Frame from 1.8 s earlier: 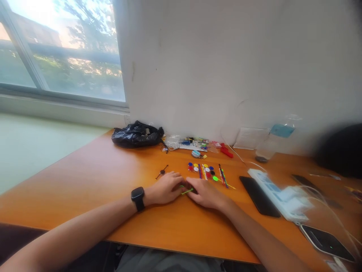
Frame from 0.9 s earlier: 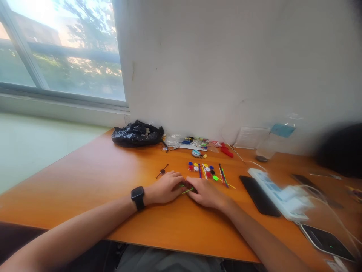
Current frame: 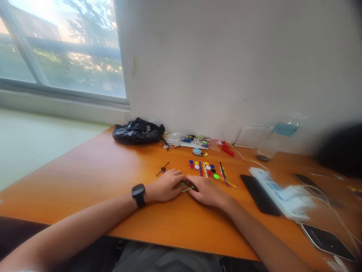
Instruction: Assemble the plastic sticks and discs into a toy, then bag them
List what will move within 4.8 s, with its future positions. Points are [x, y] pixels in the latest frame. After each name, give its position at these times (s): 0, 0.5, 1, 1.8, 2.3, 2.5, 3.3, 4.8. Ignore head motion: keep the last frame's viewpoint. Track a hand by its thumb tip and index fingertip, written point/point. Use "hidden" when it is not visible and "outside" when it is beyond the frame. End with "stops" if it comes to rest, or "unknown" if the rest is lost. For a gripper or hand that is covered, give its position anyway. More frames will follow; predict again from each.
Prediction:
green plastic stick: [188, 188] [188, 188] [189, 188] [186, 176] stops
right hand: [190, 189]/[189, 189] [190, 189]/[189, 188] [190, 188]/[188, 188] [188, 179]/[191, 185] [188, 179]/[186, 184] [189, 179]/[186, 184] [188, 179]/[185, 182] [187, 181]/[188, 187]

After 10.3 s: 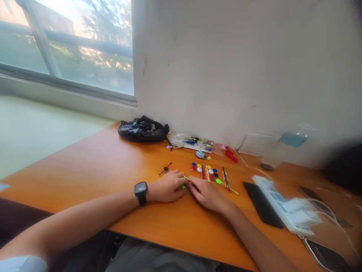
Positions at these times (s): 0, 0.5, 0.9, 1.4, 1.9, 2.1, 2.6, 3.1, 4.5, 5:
green plastic disc: [184, 187] [184, 187] [184, 187] [184, 187] [184, 185] [184, 186] [185, 185] [186, 181] stops
left hand: [184, 190]/[185, 189] [184, 190]/[185, 188] [184, 190]/[185, 189] [184, 191]/[185, 188] [187, 190]/[184, 189] [188, 190]/[184, 191] [189, 190]/[190, 187] [190, 185]/[189, 185] [190, 182]/[190, 180] [192, 182]/[190, 181]
right hand: [190, 185]/[191, 191] [189, 185]/[191, 191] [189, 185]/[191, 190] [189, 185]/[191, 191] [192, 177]/[190, 184] [192, 178]/[186, 182] [193, 179]/[189, 174] [191, 181]/[188, 180] stops

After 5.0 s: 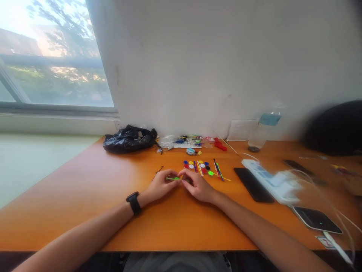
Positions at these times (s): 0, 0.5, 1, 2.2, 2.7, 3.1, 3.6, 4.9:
right hand: [182, 182]/[178, 179] [184, 180]/[182, 179] [184, 183]/[184, 185] stops

